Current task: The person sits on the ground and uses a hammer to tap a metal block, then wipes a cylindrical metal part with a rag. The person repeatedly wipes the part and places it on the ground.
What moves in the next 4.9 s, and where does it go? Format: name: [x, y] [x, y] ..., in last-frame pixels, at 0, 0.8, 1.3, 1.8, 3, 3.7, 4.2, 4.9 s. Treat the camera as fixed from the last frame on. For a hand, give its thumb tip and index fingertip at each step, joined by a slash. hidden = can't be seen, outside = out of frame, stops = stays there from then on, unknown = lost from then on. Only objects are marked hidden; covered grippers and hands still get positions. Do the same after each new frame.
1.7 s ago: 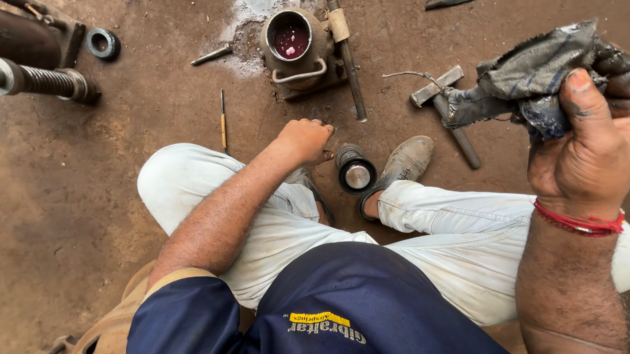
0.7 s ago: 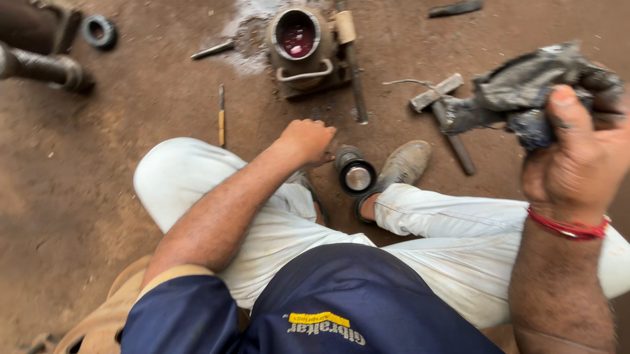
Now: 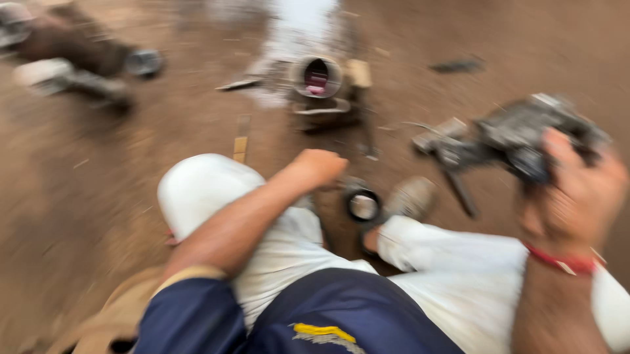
dirty grey rag: [517, 136] [502, 142] [493, 146] [411, 158] [392, 152] [392, 161] [397, 155] [401, 156]
left hand: [332, 185]/[333, 172] [355, 190]/[356, 174] [335, 186]/[332, 166] [390, 172]/[397, 134] [386, 171]/[388, 163] [373, 145]/[383, 134] [392, 151]/[399, 136] [393, 138]/[401, 146]

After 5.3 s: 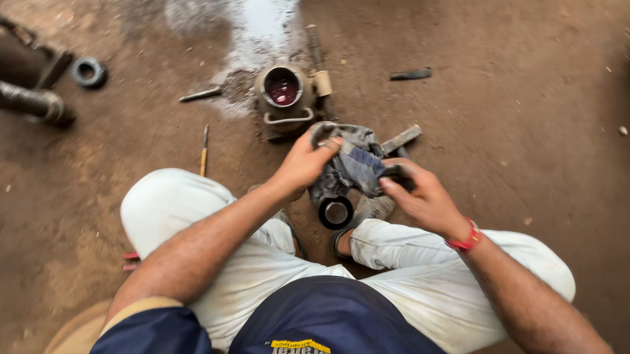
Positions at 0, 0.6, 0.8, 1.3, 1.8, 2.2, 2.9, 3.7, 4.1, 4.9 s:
dirty grey rag: [352, 162] [390, 163] [374, 155] [346, 156] [333, 153] [320, 119] [240, 97] [297, 76] stops
left hand: [339, 139]/[343, 135] [362, 165]/[367, 166] [359, 149]/[370, 160] [356, 148]/[366, 146] [351, 145]/[356, 136] [339, 129]/[339, 116] [336, 200]/[338, 191] [332, 199]/[334, 190] [328, 196]/[330, 185] [318, 193]/[317, 178]
right hand: [383, 183]/[378, 172] [398, 157]/[399, 134] [379, 182]/[380, 158] [364, 183]/[361, 162] [363, 153]/[363, 143] [360, 107]/[364, 91] [290, 111]/[273, 92] [406, 155]/[404, 143] [430, 188]/[430, 177] [441, 178]/[445, 163]

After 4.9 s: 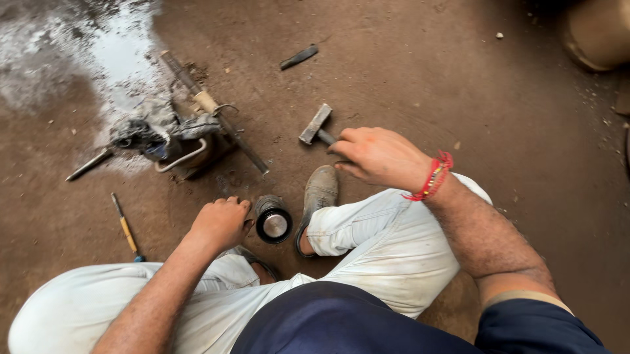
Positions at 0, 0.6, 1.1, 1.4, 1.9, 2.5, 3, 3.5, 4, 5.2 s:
left hand: [249, 225]/[242, 210] [234, 213]/[238, 209] [207, 240]/[206, 226] [254, 210]/[249, 200] [238, 217]/[234, 205] [240, 220]/[239, 206] [245, 216]/[242, 201] [237, 214]/[238, 202] [235, 211]/[236, 202] [248, 197]/[251, 193]
right hand: [340, 170]/[337, 153] [358, 124]/[357, 102] [316, 177]/[313, 154] [351, 152]/[345, 131] [339, 171]/[336, 149] [340, 168]/[342, 152] [341, 170]/[341, 152] [339, 170]/[339, 152] [341, 173]/[337, 157] [346, 166]/[342, 149]

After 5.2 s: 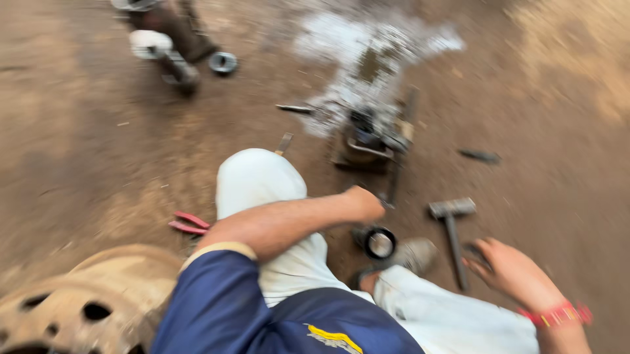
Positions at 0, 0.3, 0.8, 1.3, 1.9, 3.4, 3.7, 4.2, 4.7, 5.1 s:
left hand: [364, 218]/[365, 218] [354, 216]/[357, 210] [351, 215]/[356, 210] [353, 220]/[356, 211] [351, 219]/[353, 211] [347, 215]/[353, 210] [350, 213]/[355, 208] [352, 218]/[355, 207] stops
right hand: [466, 264]/[469, 250] [458, 254]/[462, 242] [452, 255]/[458, 245] [453, 256]/[459, 247] [449, 257]/[457, 248] [447, 261]/[450, 247] [450, 260]/[457, 250] stops

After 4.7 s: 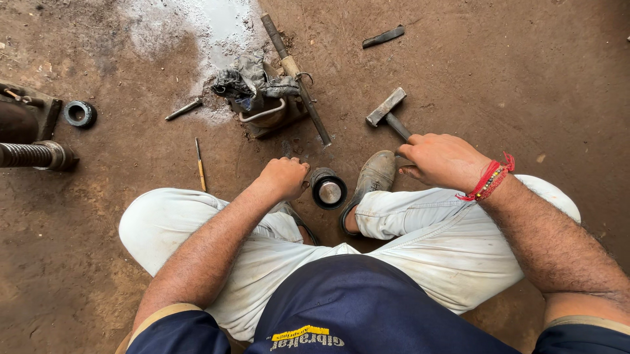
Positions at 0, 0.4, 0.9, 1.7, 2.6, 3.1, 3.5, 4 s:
dirty grey rag: [246, 86] [246, 86] [246, 86] [249, 85] [317, 35] [324, 74] [346, 86] [392, 91]
left hand: [306, 186]/[302, 171] [305, 186]/[301, 171] [302, 156]/[292, 146] [267, 107]/[240, 61] [306, 42]/[299, 14] [318, 79]/[313, 61] [337, 91]/[336, 63] [408, 74]/[408, 47]
right hand: [403, 175]/[408, 160] [403, 175]/[407, 159] [402, 173]/[406, 159] [407, 174]/[410, 156] [409, 174]/[411, 157] [403, 170]/[404, 153] [390, 148]/[387, 103] [382, 130]/[391, 88]

